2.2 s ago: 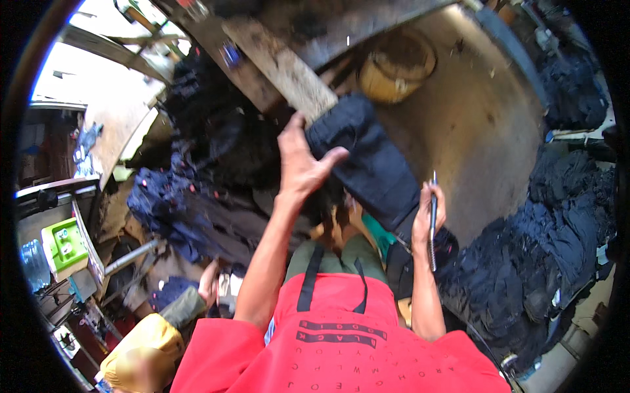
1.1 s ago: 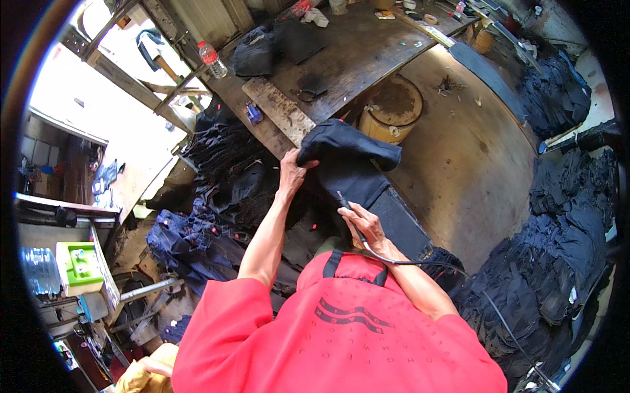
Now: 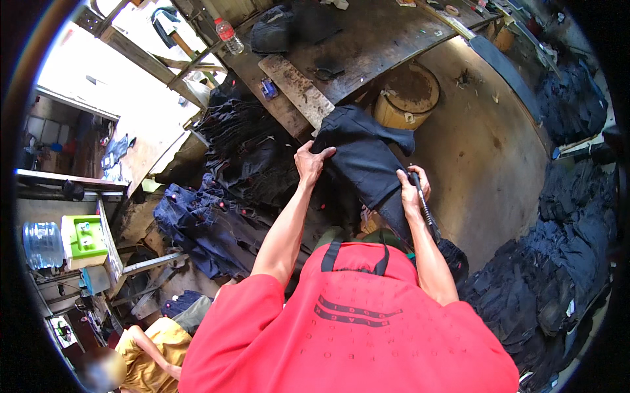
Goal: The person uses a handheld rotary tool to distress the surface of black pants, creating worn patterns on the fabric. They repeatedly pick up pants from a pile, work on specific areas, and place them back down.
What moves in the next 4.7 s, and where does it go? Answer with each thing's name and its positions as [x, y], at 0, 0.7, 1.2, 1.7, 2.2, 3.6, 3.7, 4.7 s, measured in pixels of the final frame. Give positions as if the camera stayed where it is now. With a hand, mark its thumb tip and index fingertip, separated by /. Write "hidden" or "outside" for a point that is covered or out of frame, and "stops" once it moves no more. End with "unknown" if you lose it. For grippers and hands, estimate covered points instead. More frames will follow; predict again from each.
black pants: [362, 157] [359, 154] [359, 154] [353, 154] [350, 148] [355, 156] [356, 156] [350, 147]
handheld rotary tool: [420, 196] [421, 196] [414, 192] [364, 183] [414, 178] [381, 179] [373, 180] [353, 173]
left hand: [335, 150]/[323, 145] [367, 182]/[324, 168] [333, 160]/[315, 144] [338, 155]/[329, 137] [319, 156]/[309, 152] [337, 150]/[328, 143] [337, 150]/[328, 144] [335, 143]/[329, 141]
right hand: [399, 173]/[411, 169] [401, 173]/[416, 167] [399, 168]/[402, 165] [354, 173]/[354, 164] [398, 158]/[407, 154] [373, 162]/[373, 157] [363, 166]/[364, 159] [346, 166]/[343, 156]

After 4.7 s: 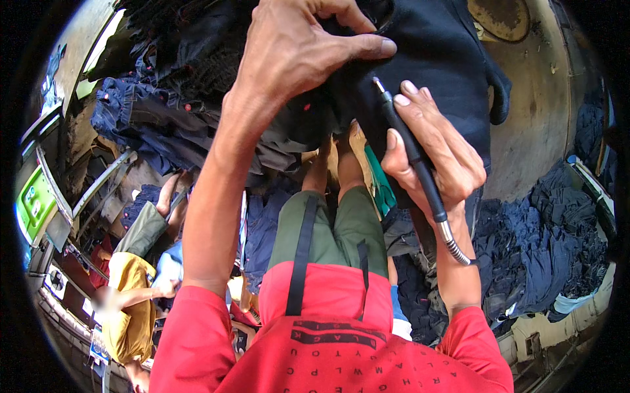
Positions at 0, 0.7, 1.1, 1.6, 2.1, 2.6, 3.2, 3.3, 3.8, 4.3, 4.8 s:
black pants: [423, 74] [420, 78] [422, 76] [423, 78] [424, 81] [425, 82] [423, 88] [436, 94] [427, 95] [435, 90] [438, 102]
handheld rotary tool: [414, 159] [415, 166] [418, 158] [422, 167] [425, 178] [426, 171] [431, 184] [442, 191] [452, 209] [473, 205] [441, 210]
left hand: [387, 47]/[370, 34] [385, 48]/[369, 34] [384, 48]/[368, 35] [387, 47]/[368, 34] [393, 48]/[368, 34] [394, 44]/[363, 34] [390, 41]/[358, 19] [416, 36]/outside [442, 4]/outside [381, 144]/[386, 132] [469, 18]/outside
right hand: [399, 123]/[403, 96] [401, 138]/[408, 111] [404, 126]/[410, 98] [408, 135]/[414, 110] [414, 146]/[421, 123] [414, 140]/[421, 115] [420, 156]/[430, 133] [437, 165]/[447, 142] [448, 180]/[457, 160] [470, 170]/[482, 150] [433, 179]/[441, 161]

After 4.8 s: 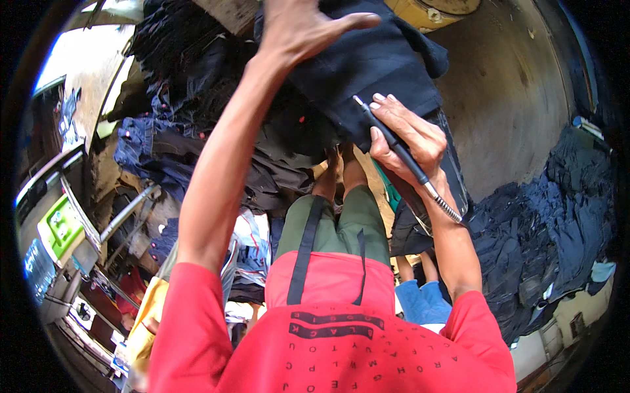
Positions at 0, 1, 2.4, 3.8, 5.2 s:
black pants: [359, 64] [362, 76] [365, 78] [365, 78] [362, 85]
handheld rotary tool: [398, 149] [392, 142] [393, 139] [424, 154] [404, 186]
left hand: outside outside outside outside [361, 143]/[352, 133]
right hand: [383, 126]/[379, 106] [380, 123]/[375, 103] [382, 118]/[379, 96] [412, 134]/[417, 110] [395, 168]/[391, 151]

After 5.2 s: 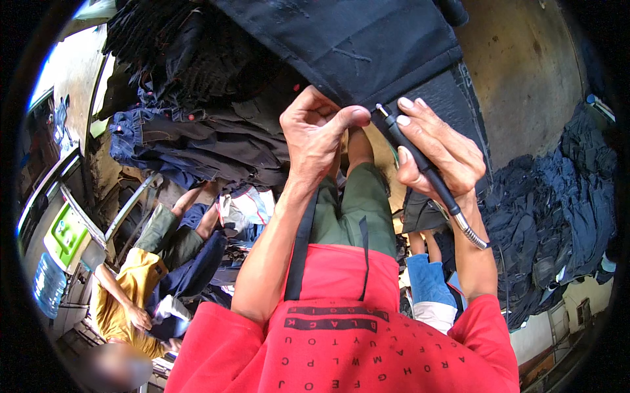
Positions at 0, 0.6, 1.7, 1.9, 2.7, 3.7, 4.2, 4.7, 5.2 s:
handheld rotary tool: [421, 165] [427, 159] [419, 164] [427, 163] [431, 158] [451, 152] [457, 146] [466, 142] [454, 147]
left hand: [362, 109]/[350, 97] [361, 110]/[347, 95] [361, 111]/[348, 95] [360, 112]/[348, 95] [347, 103]/[344, 94] stops
right hand: [408, 140]/[402, 119] [415, 136]/[412, 110] [406, 141]/[401, 120] [412, 139]/[410, 115] [416, 136]/[411, 113] [443, 126]/[443, 97] [448, 120]/[451, 92] [456, 114]/[461, 90] [445, 122]/[448, 93]

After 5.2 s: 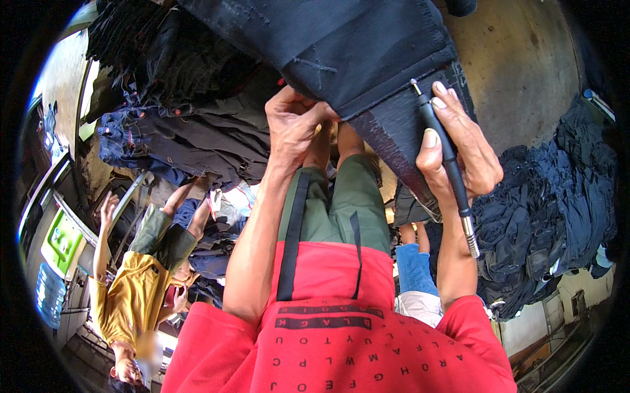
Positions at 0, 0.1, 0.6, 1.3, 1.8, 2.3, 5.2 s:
black pants: [340, 44] [339, 44] [341, 42] outside [400, 42] [478, 234] hidden
handheld rotary tool: [444, 155] [441, 155] [430, 164] [510, 142] [489, 165] [484, 282] [467, 132]
left hand: [332, 104]/[324, 92] [333, 104]/[325, 91] [329, 101]/[325, 93] outside [314, 7]/[289, 11] [457, 244]/[451, 230] [372, 176]/[363, 120]
right hand: [436, 127]/[439, 95] [434, 130]/[435, 97] [416, 133]/[417, 105] [457, 71]/[497, 66] [478, 113]/[487, 112] [497, 263]/[501, 264] [462, 158]/[477, 122]

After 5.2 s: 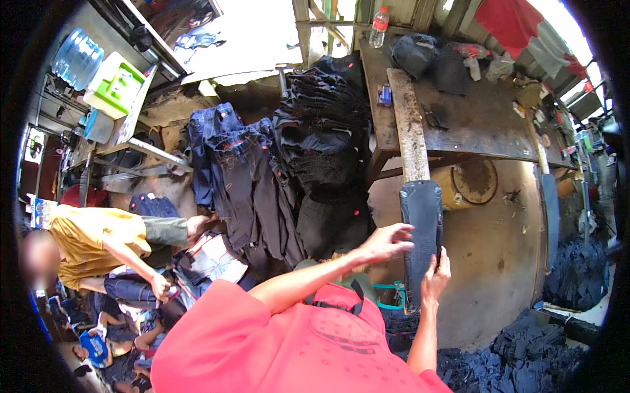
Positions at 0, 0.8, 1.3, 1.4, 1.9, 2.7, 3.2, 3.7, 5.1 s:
handheld rotary tool: [439, 239] [417, 253] hidden hidden hidden hidden hidden hidden hidden
left hand: [409, 246]/[411, 233] [320, 245]/[313, 244] [328, 208]/[318, 230] [331, 208]/[318, 231] [331, 208]/[319, 232] [315, 228]/[302, 230] [285, 163]/[276, 169] [310, 168]/[291, 161] [340, 153]/[311, 134]
right hand: [433, 257]/[441, 248] [374, 226]/[378, 208] [337, 220]/[332, 194] [337, 220]/[335, 197] [337, 214]/[335, 196] [349, 209]/[360, 197] [314, 171]/[307, 138] [349, 174]/[336, 160] [321, 104]/[320, 71]

